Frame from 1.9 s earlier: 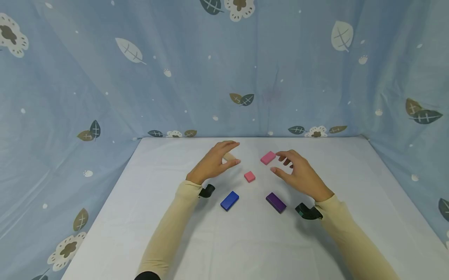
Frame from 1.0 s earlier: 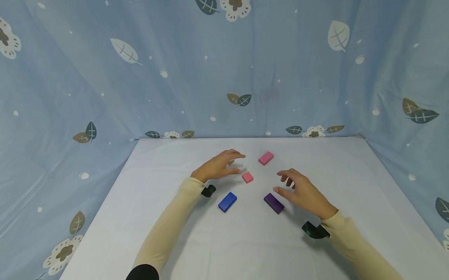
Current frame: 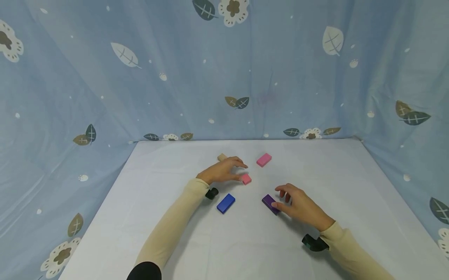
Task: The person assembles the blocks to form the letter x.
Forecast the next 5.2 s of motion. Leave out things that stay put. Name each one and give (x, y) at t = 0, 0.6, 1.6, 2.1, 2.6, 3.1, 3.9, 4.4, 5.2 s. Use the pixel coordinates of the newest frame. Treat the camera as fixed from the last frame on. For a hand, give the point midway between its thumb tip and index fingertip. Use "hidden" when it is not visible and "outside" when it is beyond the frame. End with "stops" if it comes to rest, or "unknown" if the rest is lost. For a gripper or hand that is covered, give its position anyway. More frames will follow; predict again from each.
right hand: (273, 200) (273, 206) (272, 209) (271, 210) (271, 210) (272, 209) (272, 208) (271, 207) (270, 202)

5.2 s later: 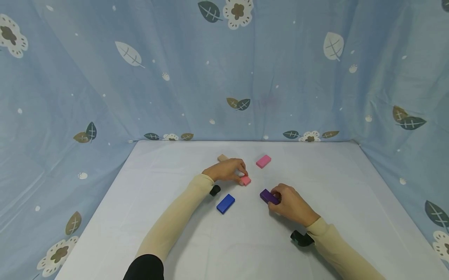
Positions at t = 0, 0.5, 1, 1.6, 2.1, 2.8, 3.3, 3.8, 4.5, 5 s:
purple rectangular block: (269, 198) (267, 195) (266, 193) (263, 191) (261, 190) (260, 190) (259, 190) stops
right hand: (270, 203) (267, 199) (265, 198) (263, 196) (261, 195) (260, 194) (259, 194) stops

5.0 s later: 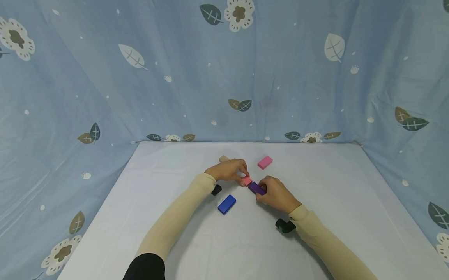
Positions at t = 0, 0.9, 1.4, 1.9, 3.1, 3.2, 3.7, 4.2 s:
right hand: (257, 194) (256, 194) (256, 194) (255, 194) (254, 193) (254, 191) (256, 182) (255, 177)

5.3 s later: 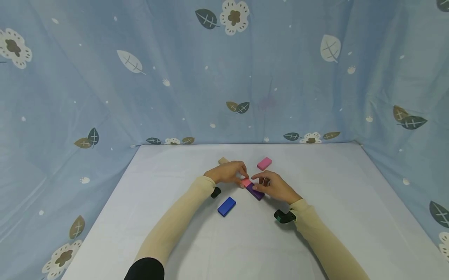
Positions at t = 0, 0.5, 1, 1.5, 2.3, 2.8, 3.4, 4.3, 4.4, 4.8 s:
left hand: (245, 184) (245, 184) (246, 184) (245, 184) (241, 174) (236, 174) (231, 187) (228, 202) (228, 204) (229, 209)

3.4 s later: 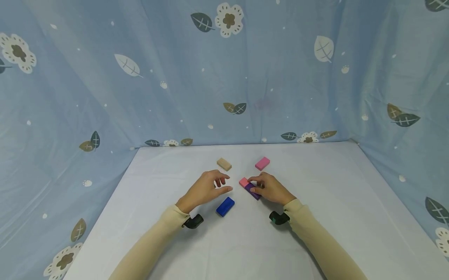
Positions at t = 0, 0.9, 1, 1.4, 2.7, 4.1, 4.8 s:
blue rectangular block: (225, 207) (225, 207) (225, 207) (225, 206) (226, 206) (229, 198) (231, 193)
left hand: (229, 186) (226, 202) (226, 204) (227, 208) (225, 210) (227, 202) (229, 198)

